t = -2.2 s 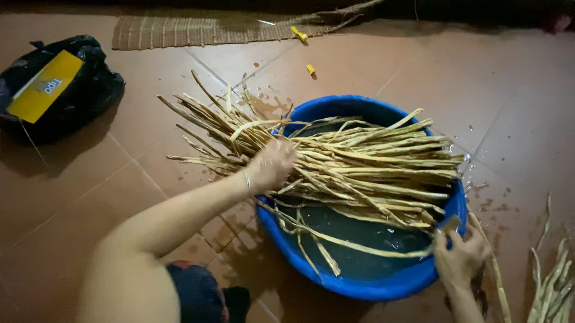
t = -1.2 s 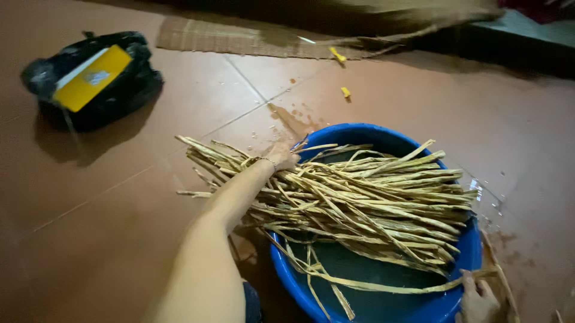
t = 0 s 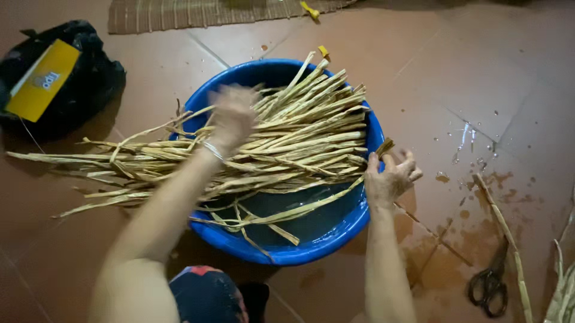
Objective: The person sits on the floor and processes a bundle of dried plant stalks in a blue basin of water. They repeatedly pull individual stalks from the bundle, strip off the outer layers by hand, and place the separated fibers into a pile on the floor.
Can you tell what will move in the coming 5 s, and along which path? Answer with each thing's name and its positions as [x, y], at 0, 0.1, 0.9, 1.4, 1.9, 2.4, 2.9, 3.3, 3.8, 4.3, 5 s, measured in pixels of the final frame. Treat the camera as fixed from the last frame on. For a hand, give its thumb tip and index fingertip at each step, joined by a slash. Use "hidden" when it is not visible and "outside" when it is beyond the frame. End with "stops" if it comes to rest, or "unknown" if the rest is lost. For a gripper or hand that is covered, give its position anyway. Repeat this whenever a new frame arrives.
small bunch of dried stalks: [314, 206] [315, 208] [313, 198] [310, 198] [313, 195] [336, 193] [344, 202] [328, 196] [305, 210] [306, 204] [315, 205]
left hand: [251, 115]/[248, 111] [296, 153]/[297, 148] [317, 166]/[320, 162] [322, 181]/[322, 181] [324, 176]/[323, 181] [320, 203]/[311, 204] [283, 204]/[278, 205] [262, 197]/[271, 184] [285, 218]/[287, 214] [322, 178]/[317, 173] [337, 179]/[335, 177]
right hand: [372, 155]/[376, 158] [365, 159]/[366, 165] [346, 168]/[343, 162] [337, 167]/[340, 161] [331, 167]/[319, 167] [396, 162]/[384, 164] [439, 195]/[435, 199] [411, 165]/[404, 165] [337, 179]/[335, 184] [338, 172]/[336, 174] [350, 169]/[347, 166]

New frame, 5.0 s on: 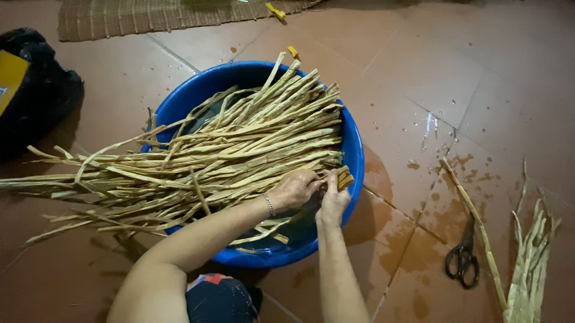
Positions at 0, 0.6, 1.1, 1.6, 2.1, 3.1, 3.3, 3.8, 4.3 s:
small bunch of dried stalks: [301, 210] [320, 195] [329, 201] [351, 197] [310, 194] [300, 219] [301, 213] [305, 204] [303, 206]
left hand: [321, 182]/[319, 180] [327, 190]/[321, 188] [301, 218]/[298, 217] [264, 210]/[257, 208] [290, 227]/[293, 191] [297, 182]/[295, 177] [298, 190]/[298, 190] [308, 192]/[308, 197] [303, 193]/[302, 194]
right hand: [333, 170]/[330, 168] [348, 168]/[342, 167] [395, 178]/[395, 179] [461, 183]/[456, 183] [361, 163]/[356, 166] [320, 172]/[318, 175] [322, 169]/[324, 169] [318, 171]/[320, 169] [327, 169]/[324, 171]

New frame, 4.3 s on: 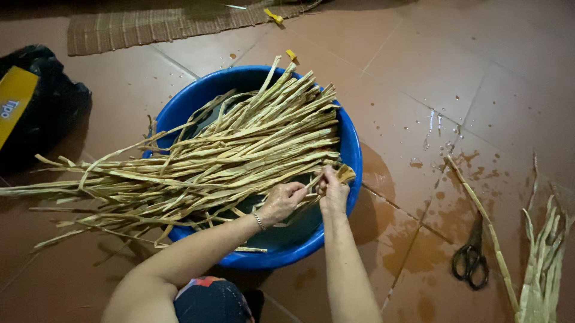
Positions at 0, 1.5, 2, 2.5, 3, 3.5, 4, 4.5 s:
small bunch of dried stalks: [305, 205] [334, 193] [323, 207] [302, 222] [304, 220] [303, 211] [305, 209] [296, 207]
left hand: [304, 191]/[304, 193] [279, 216]/[272, 217] [243, 207]/[241, 203] [292, 192]/[287, 184] [286, 185]/[287, 184] [288, 199]/[288, 197] [312, 183]/[310, 184] [307, 193]/[307, 196]
right hand: [328, 167]/[326, 168] [425, 175]/[417, 178] [364, 157]/[362, 159] [317, 177]/[317, 179] [328, 169]/[324, 173] [320, 169]/[325, 166] [316, 172]/[319, 169] [317, 173]/[317, 174]

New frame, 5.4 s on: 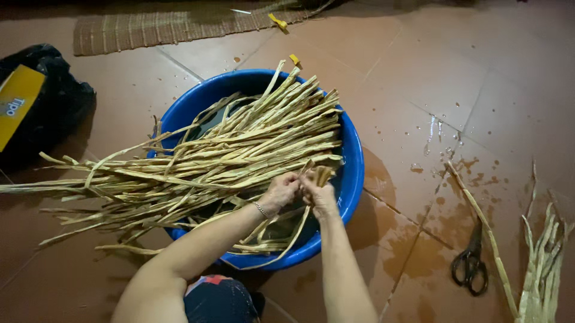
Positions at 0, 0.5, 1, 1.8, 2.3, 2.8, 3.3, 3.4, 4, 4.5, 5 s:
small bunch of dried stalks: [296, 220] [297, 216] [318, 192] [339, 190] [309, 207] [301, 233] [298, 225] [298, 222] [293, 216] [294, 224] [290, 221]
left hand: [301, 181]/[303, 186] [308, 191]/[306, 196] [311, 197]/[303, 201] [259, 207]/[253, 210] [288, 224]/[287, 206] [296, 195]/[298, 188] [298, 189]/[294, 184] [303, 185]/[301, 190] [308, 179]/[306, 186] [315, 194]/[310, 200] [309, 185]/[305, 200]
right hand: [306, 175]/[307, 175] [317, 174]/[317, 179] [360, 150]/[357, 154] [435, 169]/[435, 172] [337, 161]/[338, 162] [321, 181]/[320, 187] [327, 177]/[327, 179] [330, 174]/[328, 172] [313, 173]/[318, 170] [325, 173]/[323, 176] [319, 173]/[317, 173]

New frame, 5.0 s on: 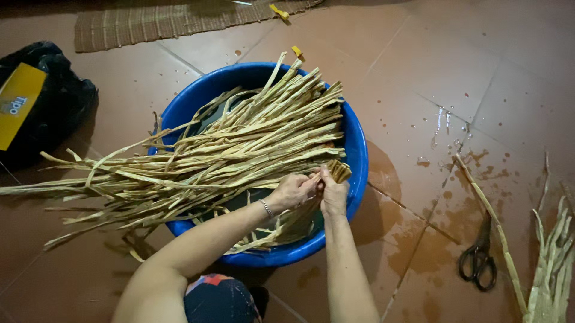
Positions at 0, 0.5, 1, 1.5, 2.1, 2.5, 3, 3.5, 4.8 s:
small bunch of dried stalks: [296, 215] [337, 189] [353, 182] [313, 205] [298, 214] [295, 216] [297, 210] [299, 210] [305, 208]
left hand: [316, 179]/[312, 194] [302, 197]/[295, 209] [254, 198]/[249, 200] [298, 225]/[306, 195] [288, 178]/[290, 173] [287, 176]/[287, 173] [301, 186]/[301, 181] [310, 187]/[306, 189] [271, 183]/[268, 182]
right hand: [325, 167]/[323, 166] [397, 149]/[394, 151] [451, 159]/[437, 161] [341, 165]/[339, 169] [317, 178]/[316, 176] [323, 173]/[322, 174] [326, 165]/[328, 163] [326, 166]/[329, 165] [337, 161]/[337, 163]

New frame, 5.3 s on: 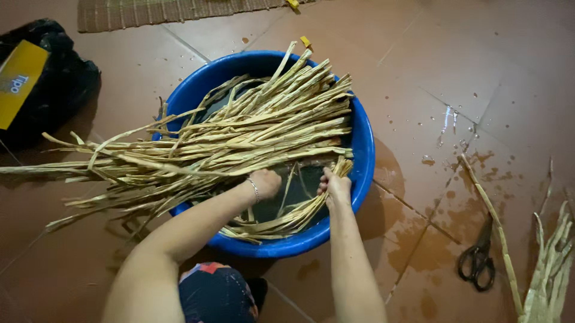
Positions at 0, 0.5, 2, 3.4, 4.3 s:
small bunch of dried stalks: [304, 212] [304, 211] [306, 197] [300, 208] [297, 212]
left hand: [272, 187]/[271, 188] [301, 161]/[300, 167] [301, 206]/[302, 182] [315, 176]/[311, 183] [301, 175]/[301, 180]
right hand: [326, 167]/[327, 175] [322, 164]/[322, 159] [325, 169]/[327, 165] stops

